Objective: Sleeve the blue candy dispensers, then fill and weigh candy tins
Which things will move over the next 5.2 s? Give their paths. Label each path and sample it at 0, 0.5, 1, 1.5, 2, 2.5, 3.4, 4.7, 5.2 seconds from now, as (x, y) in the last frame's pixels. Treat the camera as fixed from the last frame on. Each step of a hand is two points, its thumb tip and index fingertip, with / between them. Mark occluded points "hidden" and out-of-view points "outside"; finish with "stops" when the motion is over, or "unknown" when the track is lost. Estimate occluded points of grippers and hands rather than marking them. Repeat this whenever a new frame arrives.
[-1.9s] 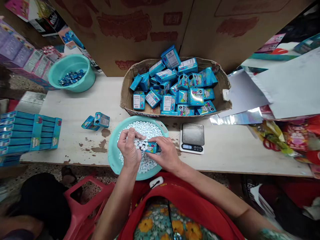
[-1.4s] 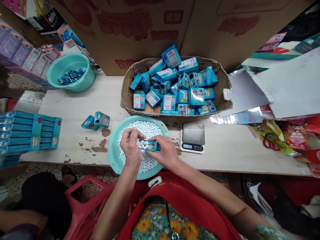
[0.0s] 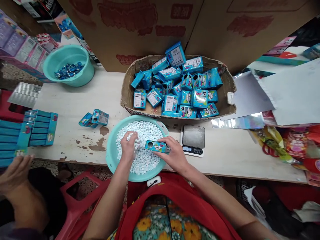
blue candy tin: (157, 147) (148, 148) (150, 144) (152, 146) (148, 142) (153, 143) (198, 135) stops
blue candy tin: hidden hidden hidden hidden hidden hidden hidden (142, 158) (136, 153)
left hand: (137, 132)/(136, 134) (130, 128)/(130, 130) (137, 125)/(134, 126) (138, 124)/(140, 130) (141, 123)/(141, 131) (139, 130)/(139, 130) (151, 136)/(148, 132) (114, 138)/(117, 141) (121, 137)/(123, 140)
right hand: (155, 151)/(157, 143) (146, 151)/(147, 143) (148, 148)/(150, 140) (148, 149)/(150, 140) (149, 146)/(149, 138) (158, 148)/(160, 138) (213, 99)/(230, 90) (136, 165)/(138, 156) (136, 158)/(135, 149)

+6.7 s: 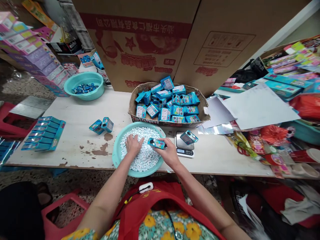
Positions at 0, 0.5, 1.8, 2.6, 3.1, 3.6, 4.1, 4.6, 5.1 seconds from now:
blue candy tin: (157, 143) (155, 142) (149, 139) (153, 140) (154, 141) (163, 148) (159, 143) (152, 143) (208, 150)
left hand: (143, 137)/(139, 136) (141, 134)/(141, 137) (141, 123)/(141, 127) (148, 123)/(148, 127) (148, 123)/(149, 126) (156, 143)/(154, 138) (141, 131)/(141, 134) (142, 122)/(142, 131) (143, 129)/(143, 134)
right hand: (156, 148)/(157, 140) (154, 146)/(155, 140) (146, 143)/(147, 137) (150, 144)/(150, 137) (151, 146)/(153, 138) (160, 153)/(162, 145) (158, 148)/(159, 140) (149, 148)/(151, 140) (206, 153)/(211, 150)

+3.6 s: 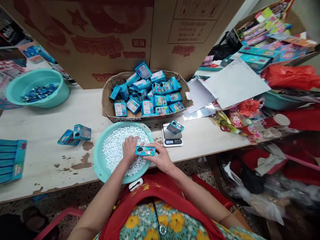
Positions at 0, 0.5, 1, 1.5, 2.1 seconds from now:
blue candy tin: (146, 151) (142, 146) (135, 147) (194, 140) (202, 135)
left hand: (142, 142)/(139, 137) (122, 135)/(123, 137) (116, 128)/(119, 138) (124, 131)/(125, 137) (128, 130)/(131, 135)
right hand: (144, 157)/(145, 147) (142, 151)/(142, 142) (133, 153)/(133, 143) (193, 143)/(196, 138) (177, 127)/(180, 122)

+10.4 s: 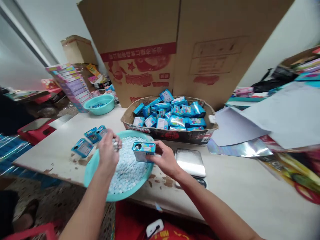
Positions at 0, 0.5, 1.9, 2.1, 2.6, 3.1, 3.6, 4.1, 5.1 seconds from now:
blue candy tin: (144, 151) (188, 154) stops
blue candy tin: hidden hidden (125, 147) (125, 145) (127, 144) (128, 142) (136, 143) (132, 148) (129, 145)
left hand: (117, 132)/(119, 138) (134, 160)/(130, 153) (111, 129)/(111, 136) (114, 127)/(112, 135) (119, 126)/(117, 129) (119, 127)/(118, 128) (136, 159)/(129, 158) (118, 137)/(115, 138) (117, 125)/(117, 127)
right hand: (149, 157)/(151, 148) (198, 132)/(204, 119) (123, 154)/(123, 145) (123, 153)/(125, 144) (123, 149)/(125, 139) (125, 148)/(129, 139) (133, 144)/(137, 136) (128, 154)/(132, 144) (123, 150)/(129, 140)

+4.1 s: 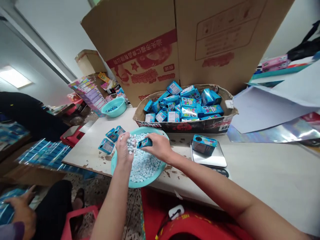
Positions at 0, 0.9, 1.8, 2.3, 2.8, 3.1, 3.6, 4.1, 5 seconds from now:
blue candy tin: (204, 145) (204, 145) (204, 145) (204, 145) (204, 145) (204, 145) (204, 145) (204, 145) (161, 121)
blue candy tin: (145, 143) (141, 140) (159, 150) (263, 187) (254, 184) (260, 188) (265, 187) (267, 186) (247, 175)
left hand: (130, 134)/(129, 136) (128, 124)/(129, 126) unknown
right hand: (141, 148)/(144, 139) (137, 145)/(141, 136) (155, 158)/(161, 143) (262, 195)/(266, 183) (256, 189)/(259, 180) (264, 192)/(267, 184) (268, 192)/(273, 183) (268, 191)/(274, 182) (249, 178)/(254, 169)

